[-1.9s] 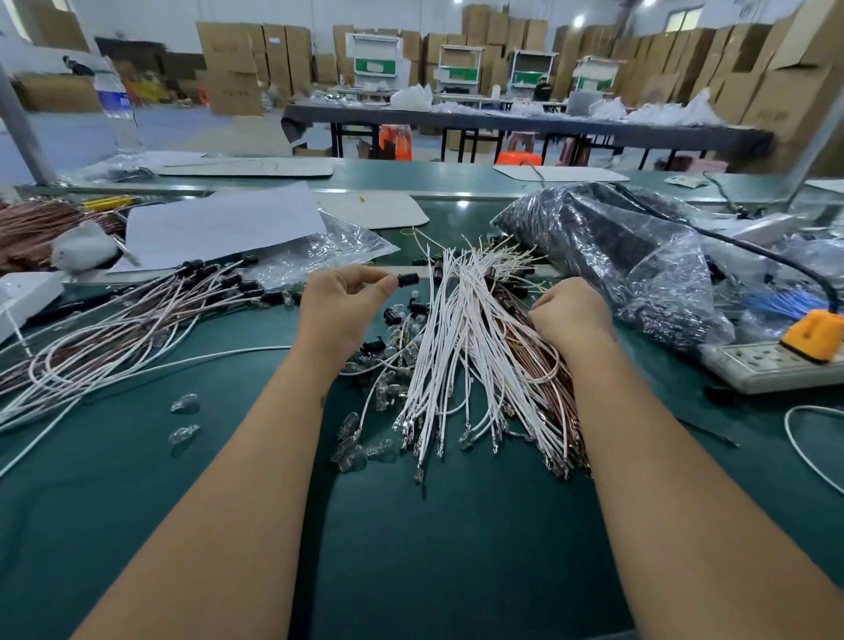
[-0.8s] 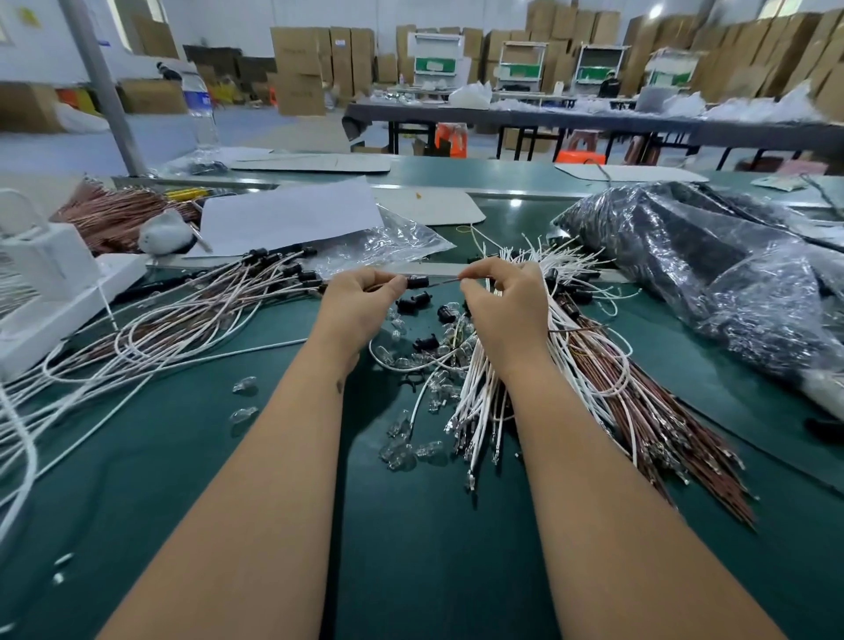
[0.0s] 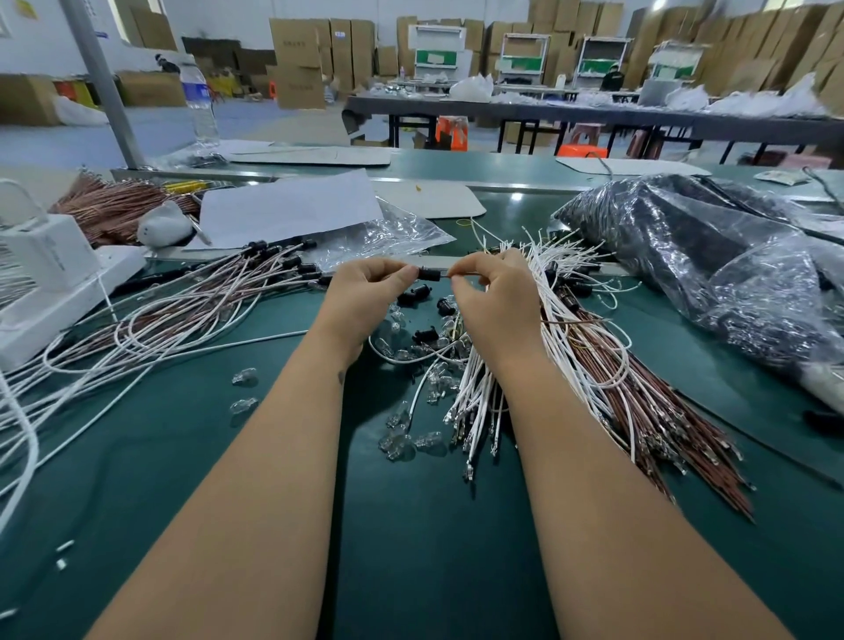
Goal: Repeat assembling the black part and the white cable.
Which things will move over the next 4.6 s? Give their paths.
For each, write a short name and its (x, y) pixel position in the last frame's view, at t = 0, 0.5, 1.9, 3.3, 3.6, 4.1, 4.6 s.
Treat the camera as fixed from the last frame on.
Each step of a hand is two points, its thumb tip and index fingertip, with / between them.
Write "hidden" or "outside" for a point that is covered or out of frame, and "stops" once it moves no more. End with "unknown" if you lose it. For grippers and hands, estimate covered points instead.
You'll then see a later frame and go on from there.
black plastic socket: (429, 274) (436, 273) (423, 269) (431, 273) (441, 278) stops
white cable: (261, 339) (270, 338) (270, 333) (275, 342) (276, 346) stops
brown cable: (561, 322) (544, 317) (306, 319) (310, 322) stops
left hand: (417, 267)/(419, 273) (420, 282)/(426, 275) (407, 275)/(412, 271) (420, 284)/(418, 292) (432, 290)/(433, 295) (433, 287)/(436, 300) (427, 281)/(433, 293)
right hand: (456, 271)/(440, 270) (445, 278)/(437, 257) (456, 270)/(452, 270) (459, 271)/(454, 264) (463, 267)/(461, 266) (467, 269)/(463, 269) (455, 277)/(445, 265)

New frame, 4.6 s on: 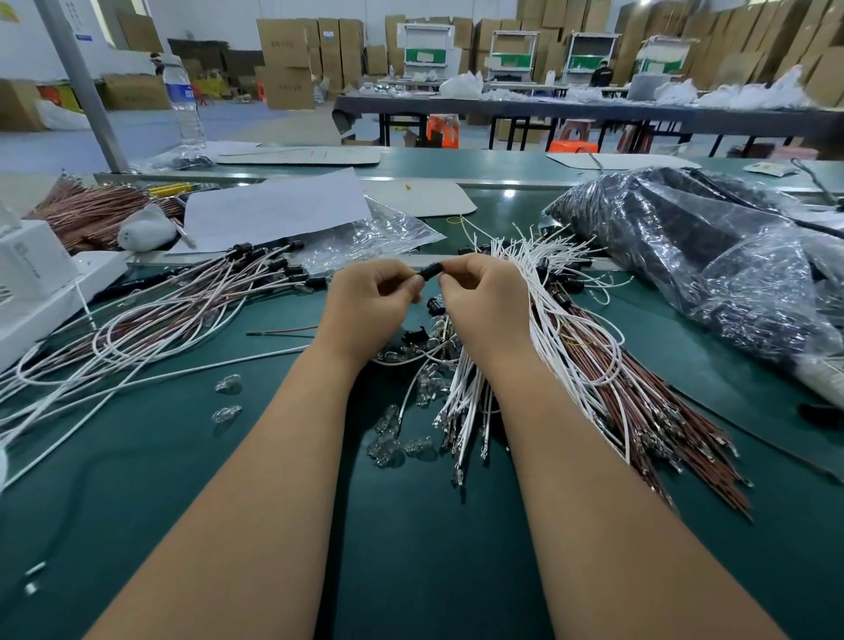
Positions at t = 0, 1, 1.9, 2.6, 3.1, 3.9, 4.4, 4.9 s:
black plastic socket: (430, 271) (392, 252) (414, 275) (419, 280) (423, 287) (422, 278) (443, 270) (281, 199)
white cable: (264, 355) (233, 357) (246, 353) (248, 354) (252, 351) (251, 353) (254, 352) (147, 347)
brown cable: (297, 330) (267, 340) (279, 331) (281, 330) (284, 328) (283, 329) (290, 331) hidden
small clear bulb: hidden hidden (442, 263) (435, 280) (436, 286) (438, 275) hidden hidden
left hand: (415, 280)/(422, 292) (385, 270)/(392, 272) (401, 283)/(412, 288) (406, 282)/(411, 290) (409, 291)/(413, 297) (409, 284)/(415, 287) (414, 280)/(422, 285) (230, 265)/(231, 218)
right hand: (444, 275)/(433, 263) (418, 278)/(419, 270) (460, 260)/(445, 260) (440, 278)/(434, 273) (438, 283)/(434, 283) (460, 267)/(435, 271) (460, 265)/(454, 263) (495, 258)/(476, 247)

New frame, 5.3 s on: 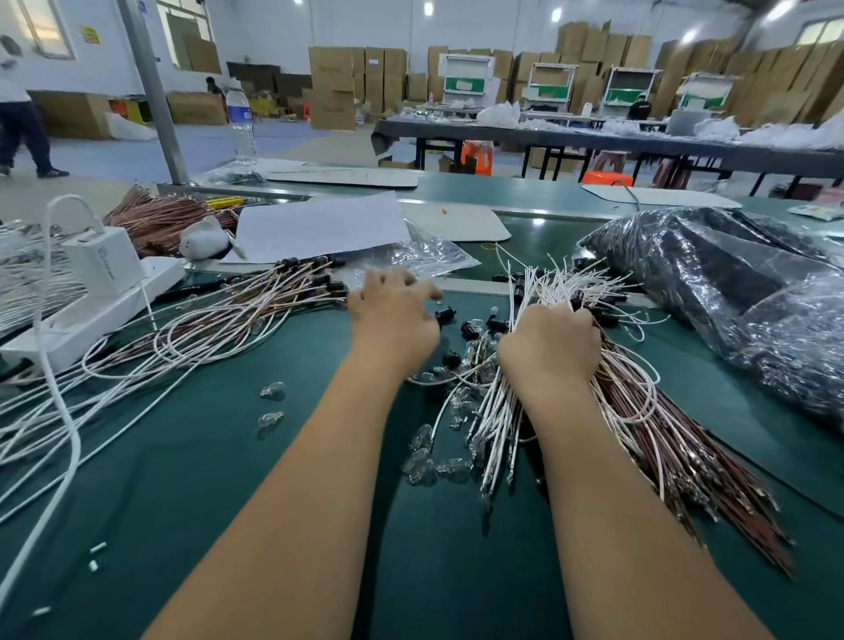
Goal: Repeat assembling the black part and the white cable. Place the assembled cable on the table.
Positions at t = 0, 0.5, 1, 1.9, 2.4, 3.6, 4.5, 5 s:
black plastic socket: hidden (445, 326) (450, 326) (447, 297) (449, 265) (415, 263) (423, 291) (437, 281)
left hand: (423, 312)/(439, 289) (433, 332)/(467, 323) (455, 335)/(461, 320) (450, 310)/(457, 292) (450, 273)/(451, 265) (420, 270)/(420, 257) (415, 301)/(417, 276) (432, 293)/(425, 264)
right hand: (521, 332)/(528, 339) (513, 336)/(525, 340) (511, 329)/(523, 321) (538, 313)/(548, 313) (495, 297)/(484, 296) (510, 290)/(497, 283) (504, 279)/(500, 284) (505, 278)/(500, 283)

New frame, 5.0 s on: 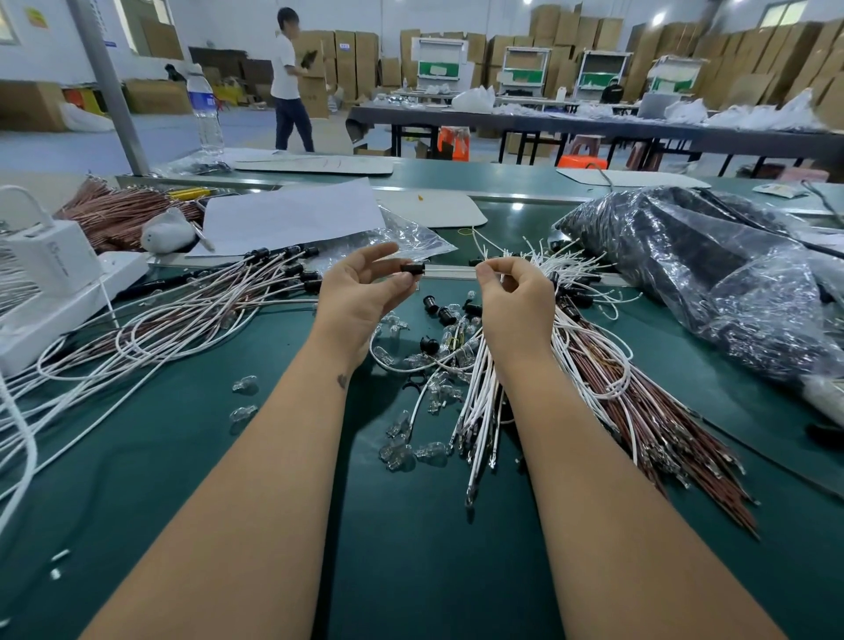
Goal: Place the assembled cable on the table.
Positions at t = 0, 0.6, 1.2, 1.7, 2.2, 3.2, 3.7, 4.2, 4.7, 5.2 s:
black plastic socket: (413, 268) (426, 271) (437, 288) (442, 287) (443, 284) (429, 283) (437, 282) (441, 285) stops
white cable: (488, 376) (487, 377) (480, 378) (328, 311) (299, 309) (295, 336) (293, 337) (294, 336) (288, 337) (286, 338)
left hand: (408, 281)/(399, 251) (422, 285)/(414, 256) (415, 282)/(423, 270) (426, 280)/(439, 273) (420, 281)/(425, 279) (413, 279)/(425, 281) (427, 286)/(432, 281) (430, 286)/(433, 285) (432, 293)/(430, 293) (437, 287)/(436, 286)
right hand: (481, 262)/(476, 267) (467, 270)/(466, 277) (448, 286)/(441, 279) (452, 284)/(448, 281) (458, 282)/(452, 283) (464, 277)/(458, 273) (469, 276)/(467, 274) (466, 279)/(463, 273) (460, 278)/(459, 279) (455, 277)/(453, 271)

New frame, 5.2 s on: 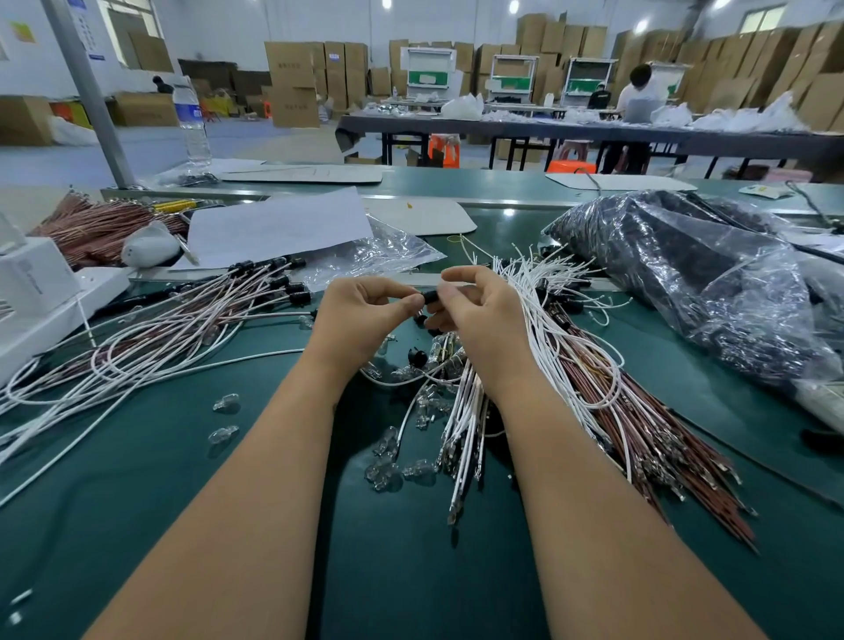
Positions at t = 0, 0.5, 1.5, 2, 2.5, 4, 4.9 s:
black plastic socket: (430, 297) (434, 292) (453, 313) (453, 314) (415, 297) (425, 296) (427, 297)
white cable: (266, 354) (273, 356) (294, 353) (293, 355) (277, 347) stops
brown cable: hidden hidden (637, 386) (649, 365) (603, 343) (536, 335) (299, 337)
left hand: (422, 297)/(421, 296) (436, 290)/(438, 290) (441, 306)/(442, 310) (438, 307)/(438, 312) (402, 290)/(405, 293) (400, 297)/(408, 295) (412, 302)/(418, 306)
right hand: (440, 286)/(438, 281) (439, 286)/(436, 291) (608, 349)/(606, 340) (639, 311)/(617, 306) (501, 267)/(469, 252) (437, 297)/(430, 284) (439, 300)/(431, 282)

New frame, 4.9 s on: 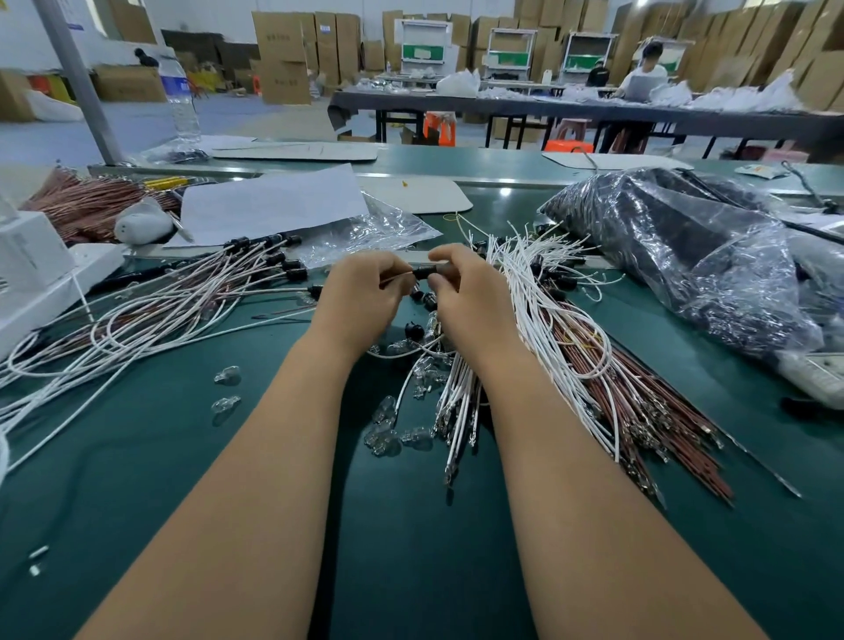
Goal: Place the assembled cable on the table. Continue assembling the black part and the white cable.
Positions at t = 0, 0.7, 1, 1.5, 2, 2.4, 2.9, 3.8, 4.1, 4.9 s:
black plastic socket: (423, 272) (421, 270) (424, 273) (428, 274) (422, 262) (420, 270) (385, 260) (415, 277) stops
white cable: (270, 321) (266, 323) (267, 325) (267, 331) (265, 333) (248, 343) stops
brown cable: (297, 311) (290, 313) (291, 316) (293, 322) (286, 322) (274, 327) (238, 351) (284, 312) (281, 313) (279, 318)
left hand: (409, 277)/(415, 281) (406, 276)/(412, 280) (410, 281)/(414, 283) (414, 281)/(419, 291) (410, 267)/(404, 272) (410, 281)/(420, 278) (372, 268)/(376, 271) (399, 281)/(407, 285) (402, 282)/(410, 281) (406, 286)/(411, 284)
right hand: (436, 275)/(427, 257) (445, 270)/(439, 268) (450, 272)/(441, 267) (446, 270)/(444, 267) (428, 269)/(424, 267) (429, 263)/(431, 263) (374, 330)/(375, 330) (427, 272)/(431, 267) (436, 268)/(433, 276) (429, 276)/(425, 281)

